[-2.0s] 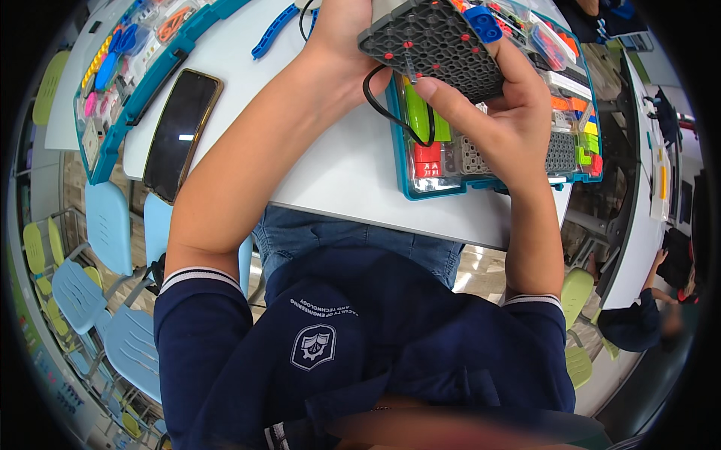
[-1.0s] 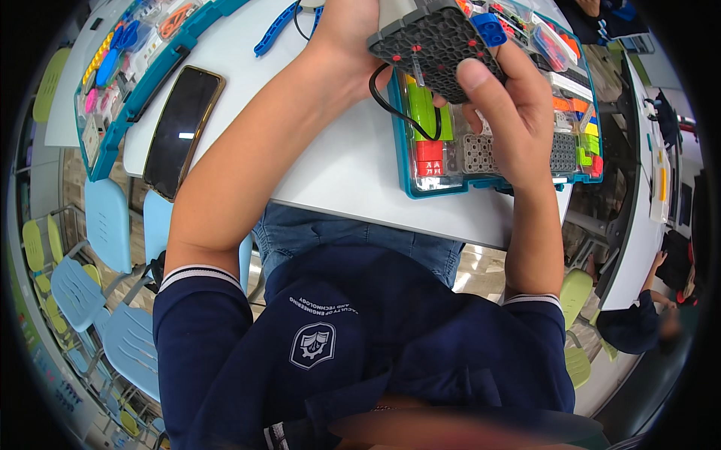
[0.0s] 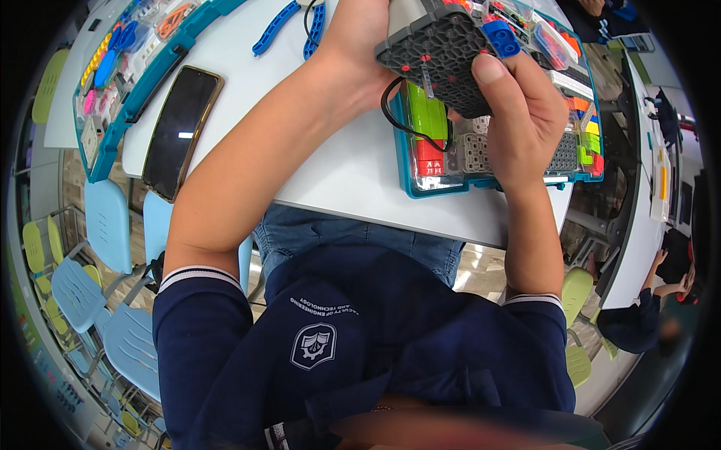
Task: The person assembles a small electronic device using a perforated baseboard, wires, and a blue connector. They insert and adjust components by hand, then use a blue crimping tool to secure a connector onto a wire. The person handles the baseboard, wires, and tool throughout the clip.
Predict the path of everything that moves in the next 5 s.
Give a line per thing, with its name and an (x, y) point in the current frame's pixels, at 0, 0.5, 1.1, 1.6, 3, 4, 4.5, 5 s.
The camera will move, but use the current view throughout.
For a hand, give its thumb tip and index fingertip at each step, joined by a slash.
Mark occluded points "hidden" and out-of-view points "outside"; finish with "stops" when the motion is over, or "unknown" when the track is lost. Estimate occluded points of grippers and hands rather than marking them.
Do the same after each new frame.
dark gray perforated plate: (442, 62) (445, 51) (445, 53) (451, 56) (447, 45) (452, 59) (460, 62) (500, 57)
gray beam with blue connectors: (496, 32) (491, 26) (493, 33) (499, 38) (487, 15) (442, 14) (443, 16) (480, 18)
right hand: (464, 59)/(452, 58) (430, 67)/(448, 62) (421, 71)/(447, 58) (429, 73)/(442, 44) (419, 93)/(458, 30) (420, 87)/(459, 30) (434, 85)/(466, 33) (445, 84)/(489, 26)

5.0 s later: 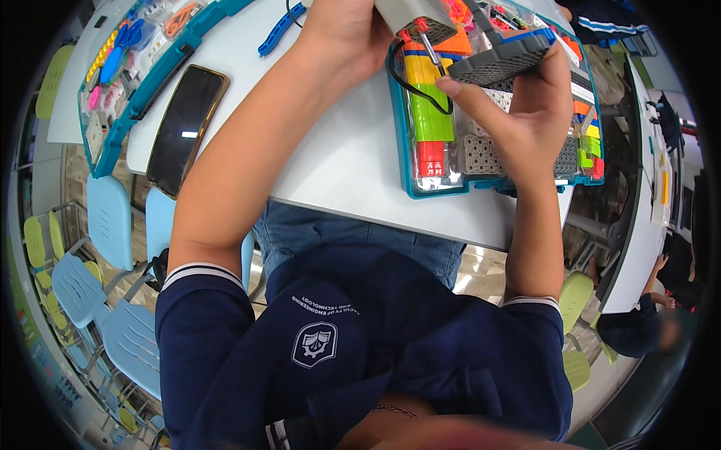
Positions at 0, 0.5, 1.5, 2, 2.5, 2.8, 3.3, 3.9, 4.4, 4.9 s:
dark gray perforated plate: (501, 61) (576, 57) (580, 67) (509, 64) (511, 70) (504, 66) (495, 59) (538, 46) (522, 49) outside
light gray motor with black cable: (415, 16) outside outside outside stops
gray beam with blue connectors: (482, 22) outside (581, 3) outside outside outside outside outside outside outside
left hand: outside outside outside (512, 23)/(511, 24) (482, 44)/(477, 14) (484, 61)/(485, 15) (477, 42)/(473, 6) outside outside outside
right hand: (447, 87)/(491, 30) (519, 48)/(560, 35) (613, 90)/(553, 38) (476, 79)/(510, 17) (469, 120)/(512, 1) (452, 95)/(502, 2) (451, 82)/outside (497, 63)/(541, 6) (482, 82)/(532, 16) (408, 6)/outside

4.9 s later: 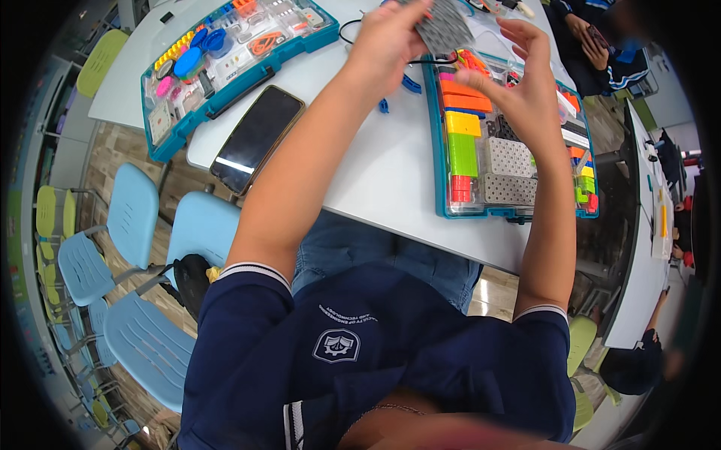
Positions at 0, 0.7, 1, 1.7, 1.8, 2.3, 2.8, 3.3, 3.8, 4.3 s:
dark gray perforated plate: (444, 25) outside outside (466, 39) (460, 41) (462, 31) (476, 39) (458, 39) (442, 39) (426, 34)
blue-handled pliers: (400, 88) (376, 92) (532, 61) (542, 70) (536, 78) (522, 80) (519, 86) (532, 92) (522, 91) (525, 89)
left hand: outside/(431, 8) outside outside (436, 10)/(457, 7) (441, 16)/(459, 10) (461, 38)/(464, 9) (475, 59)/(478, 6) (421, 4)/outside (437, 13)/outside (453, 41)/(444, 23)
right hand: (451, 73)/(493, 29) (382, 96)/(390, 94) (561, 84)/(530, 84) (538, 105)/(535, 114) (525, 107)/(531, 107) (507, 117)/(520, 104) (508, 117)/(527, 81) (529, 114)/(541, 89) (515, 114)/(537, 82) (516, 118)/(537, 78)

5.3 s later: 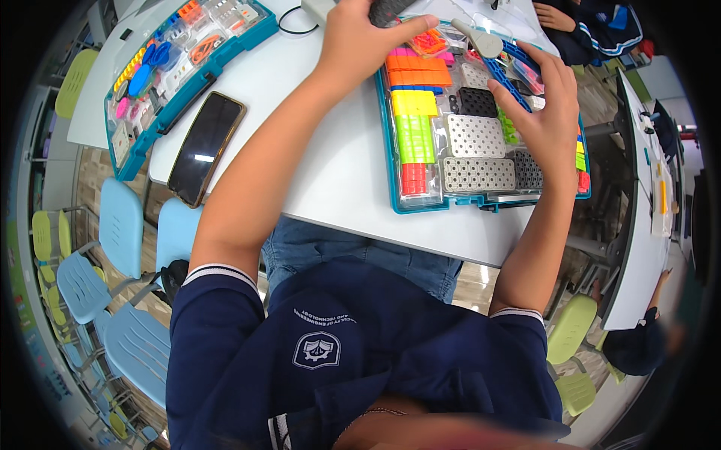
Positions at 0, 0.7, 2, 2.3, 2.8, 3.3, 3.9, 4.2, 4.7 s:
dark gray perforated plate: (389, 9) (387, 19) (390, 20) (373, 15) (380, 18) (386, 20) (403, 9) (436, 9) (406, 9)
blue-handled pliers: (496, 54) (458, 59) (456, 64) (452, 61) (481, 53) (464, 60) (482, 56) (503, 51) (482, 53)
left hand: (416, 16)/outside outside outside outside outside (401, 27)/(404, 7) (386, 25)/outside (403, 15)/outside (403, 18)/outside
right hand: (497, 81)/(520, 42) (460, 95)/(484, 41) (456, 101)/(476, 45) (452, 96)/(470, 56) (482, 84)/(499, 52) (467, 95)/(485, 55) (483, 87)/(505, 48) (498, 73)/(525, 48) (495, 74)/(492, 60)

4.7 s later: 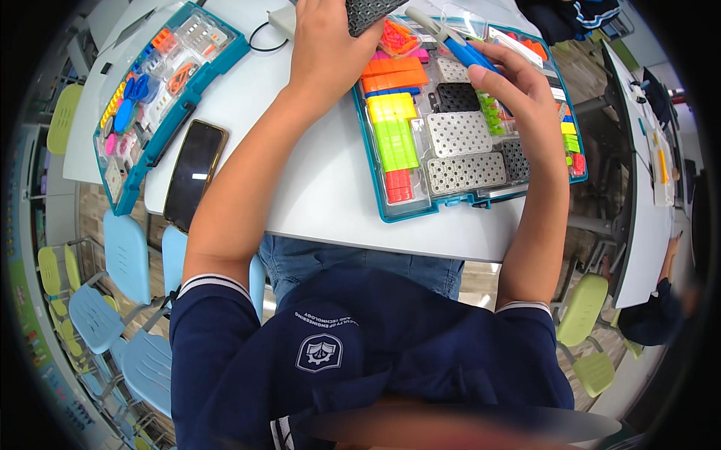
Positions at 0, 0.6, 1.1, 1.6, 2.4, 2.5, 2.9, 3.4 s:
dark gray perforated plate: (372, 11) (435, 58) (456, 80) (539, 159) (530, 159) stops
blue-handled pliers: (456, 45) (496, 63) (507, 70) (580, 127) (564, 118) (581, 110) (564, 53) (547, 62)
left hand: (371, 20)/outside (389, 62)/(444, 26) (415, 80)/(456, 37) (391, 20)/outside outside outside (299, 1)/(272, 12) (328, 14)/(310, 5)
right hand: (471, 66)/(468, 50) (518, 39)/(489, 26) (470, 69)/(479, 51) (559, 142)/(570, 141) (549, 140)/(563, 119) (560, 121)/(574, 109) (556, 40)/(528, 37) (547, 52)/(524, 49)

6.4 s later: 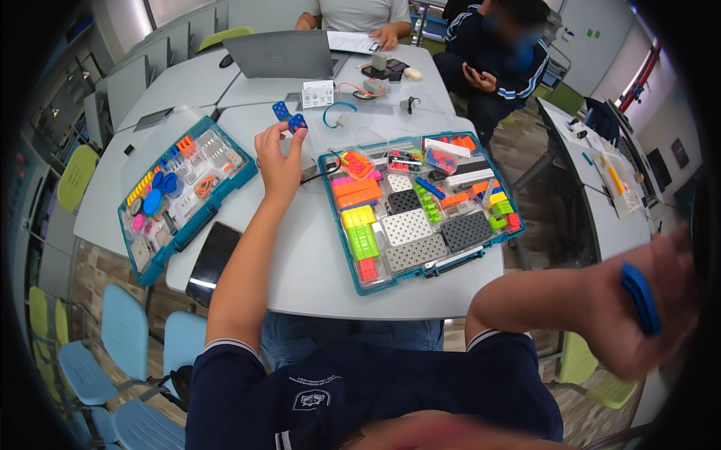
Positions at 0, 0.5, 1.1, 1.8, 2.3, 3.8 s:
gray beam with blue connectors: (288, 118) (308, 119) (312, 128) (323, 127) (323, 122) (294, 138)
blue-handled pliers: hidden (447, 154) (388, 165) (390, 166) (393, 164) (359, 187)
left hand: (305, 131)/(291, 127) (322, 131)/(318, 127) (345, 148)/(342, 128) (351, 155)/(351, 133) (353, 153)/(353, 131) (310, 131)/(323, 140)

